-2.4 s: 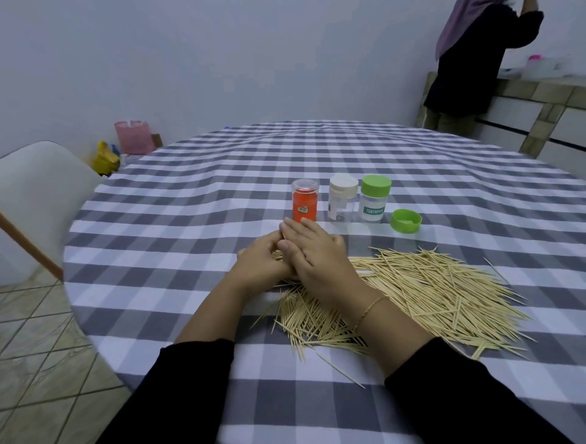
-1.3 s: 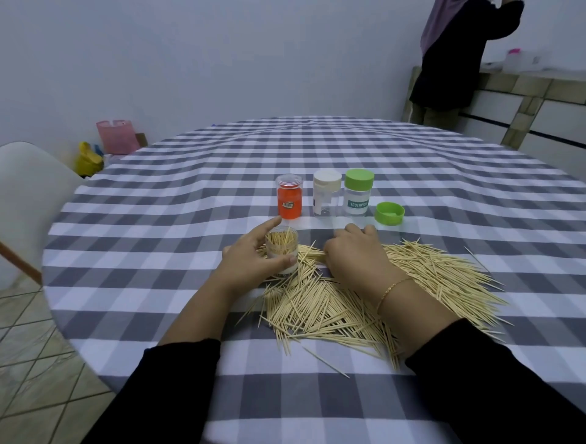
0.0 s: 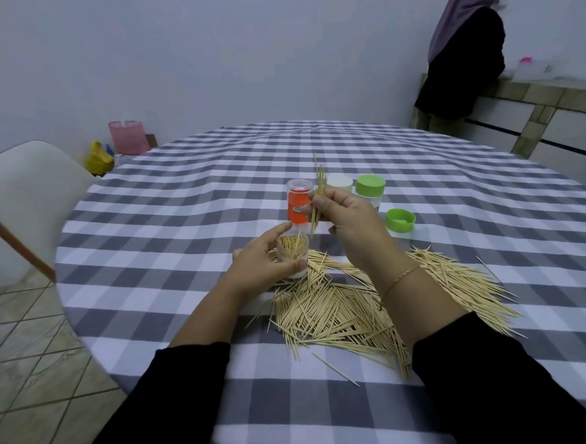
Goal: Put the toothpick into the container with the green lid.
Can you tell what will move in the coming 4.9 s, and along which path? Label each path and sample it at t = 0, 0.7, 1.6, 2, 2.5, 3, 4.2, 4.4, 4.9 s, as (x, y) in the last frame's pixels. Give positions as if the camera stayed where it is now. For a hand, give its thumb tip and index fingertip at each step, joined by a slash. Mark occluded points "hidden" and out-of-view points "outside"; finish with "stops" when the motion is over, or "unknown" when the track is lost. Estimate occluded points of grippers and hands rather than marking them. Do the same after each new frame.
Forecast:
bunch of wooden toothpicks: (318, 197) (298, 222) hidden hidden hidden hidden hidden hidden hidden
bunch of wooden toothpicks: hidden hidden hidden hidden hidden hidden hidden (339, 245) (335, 223)
left hand: (312, 259)/(293, 215) (311, 258)/(296, 217) (308, 259)/(305, 221) (307, 260)/(305, 219) (308, 260)/(289, 218) stops
right hand: (317, 196)/(308, 197) (292, 231)/(284, 231) (279, 225)/(279, 203) (294, 227)/(283, 222) (340, 231)/(327, 232) (354, 270)/(350, 260) (362, 252)/(351, 254) (344, 245)/(339, 247) (335, 220)/(326, 226)

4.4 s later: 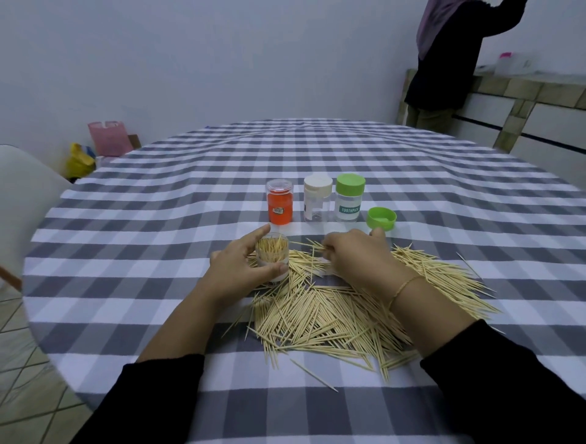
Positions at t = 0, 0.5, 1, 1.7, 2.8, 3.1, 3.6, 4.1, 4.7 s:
bunch of wooden toothpicks: (320, 246) (314, 224) (296, 202) (274, 235) hidden hidden hidden hidden hidden
right hand: (325, 246)/(320, 248) (313, 222)/(305, 228) (289, 206)/(282, 204) (270, 224)/(271, 207) (333, 259)/(321, 245) (323, 280)/(330, 274) (322, 285)/(335, 278) (326, 270)/(328, 269) (323, 253)/(322, 260)

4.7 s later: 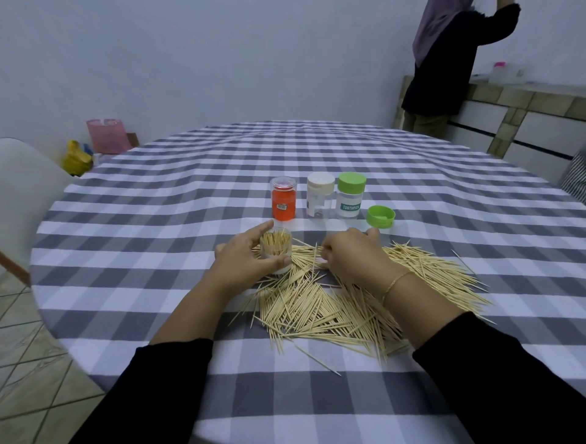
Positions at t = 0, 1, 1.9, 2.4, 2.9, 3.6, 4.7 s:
bunch of wooden toothpicks: (320, 249) (309, 213) (281, 229) hidden hidden hidden hidden
left hand: (293, 256)/(272, 218) (293, 256)/(272, 218) (291, 253)/(275, 218) (293, 248)/(286, 222) (291, 253)/(271, 216) stops
right hand: (325, 248)/(323, 254) (306, 201)/(297, 203) (276, 229)/(271, 222) (278, 227)/(268, 214) (289, 222)/(280, 195) (287, 257)/(302, 246) (298, 190)/(289, 192)

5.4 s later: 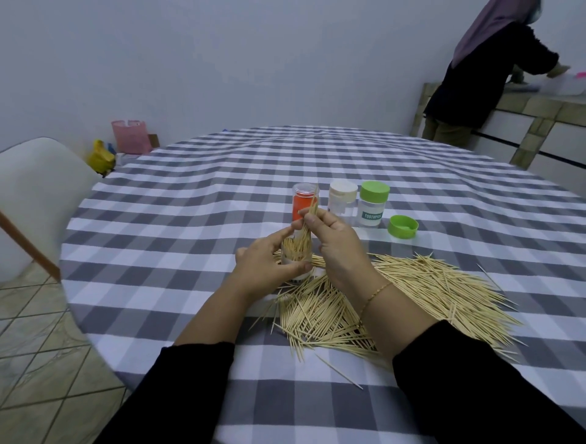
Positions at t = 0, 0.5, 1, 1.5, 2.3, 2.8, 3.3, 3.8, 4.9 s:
bunch of wooden toothpicks: (309, 222) (301, 236) hidden hidden hidden hidden hidden hidden hidden
bunch of wooden toothpicks: hidden hidden hidden hidden hidden (331, 246) (322, 204) (303, 222) (293, 243)
left hand: (312, 259)/(300, 216) (313, 260)/(297, 223) (308, 257)/(305, 232) (315, 261)/(293, 223) (315, 261)/(291, 223) (312, 262)/(291, 223) (314, 262)/(293, 224) (313, 258)/(301, 224) (316, 255)/(304, 219)
right hand: (307, 216)/(297, 213) (296, 233)/(289, 222) (294, 231)/(287, 215) (311, 230)/(300, 228) (315, 261)/(309, 256) (347, 246)/(341, 251) (318, 205)/(308, 206) (296, 227)/(288, 223) (297, 226)/(288, 227)

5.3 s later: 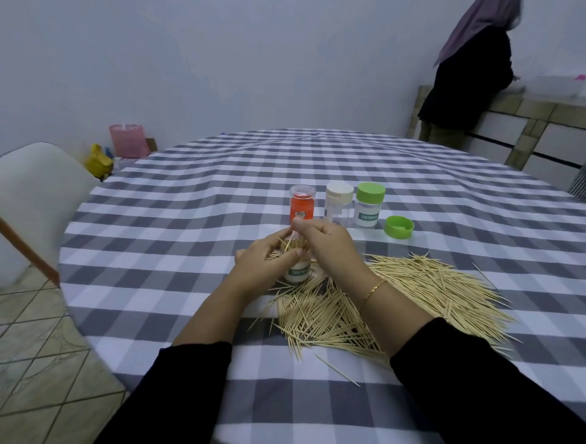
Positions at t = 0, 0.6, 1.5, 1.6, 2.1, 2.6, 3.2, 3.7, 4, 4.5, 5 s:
open clear toothpick container: (297, 263) (295, 260) (290, 258) (288, 258) (297, 258) (297, 257) (293, 254) stops
left hand: (305, 247)/(301, 220) (305, 258)/(285, 212) (300, 261)/(286, 215) (303, 260)/(288, 216) (308, 259)/(291, 226) (308, 258)/(291, 226) (306, 255)/(287, 224) stops
right hand: (296, 218)/(290, 235) (291, 223)/(293, 231) (291, 234)/(284, 224) (293, 236)/(285, 225) (351, 254)/(351, 270) (323, 258)/(314, 255) (305, 270)/(303, 253) (309, 267)/(310, 259) (323, 258)/(326, 258) (305, 268)/(301, 249) (328, 255)/(328, 258)

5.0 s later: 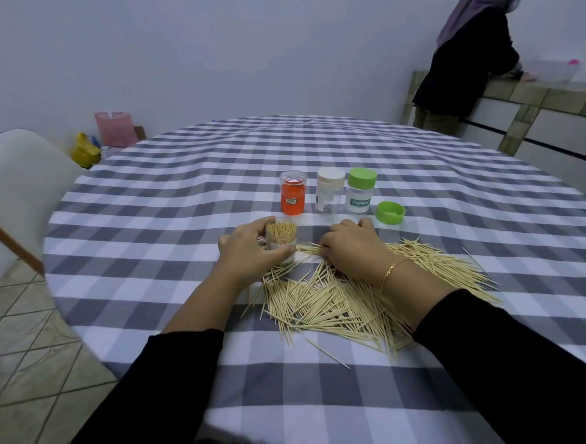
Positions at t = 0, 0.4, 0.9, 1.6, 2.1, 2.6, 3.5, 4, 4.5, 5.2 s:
bunch of wooden toothpicks: (314, 249) (310, 250) (319, 248) (322, 222) (301, 184) (287, 202) (281, 227) (279, 226) (276, 232) (282, 232)
left hand: (293, 239)/(273, 211) (294, 240)/(273, 211) (293, 239)/(273, 212) (294, 239)/(273, 211) (293, 239)/(274, 211) (295, 240)/(281, 213) (266, 206)/(273, 190) (259, 240)/(279, 213) (295, 236)/(286, 210) (294, 239)/(275, 212)
right hand: (319, 242)/(320, 244) (320, 246)/(317, 248) (335, 240)/(334, 245) (321, 225)/(317, 236) (300, 183)/(288, 185) (285, 201)/(275, 202) (283, 220)/(270, 215) (264, 234)/(267, 187) (278, 209)/(270, 188) (288, 212)/(306, 234)

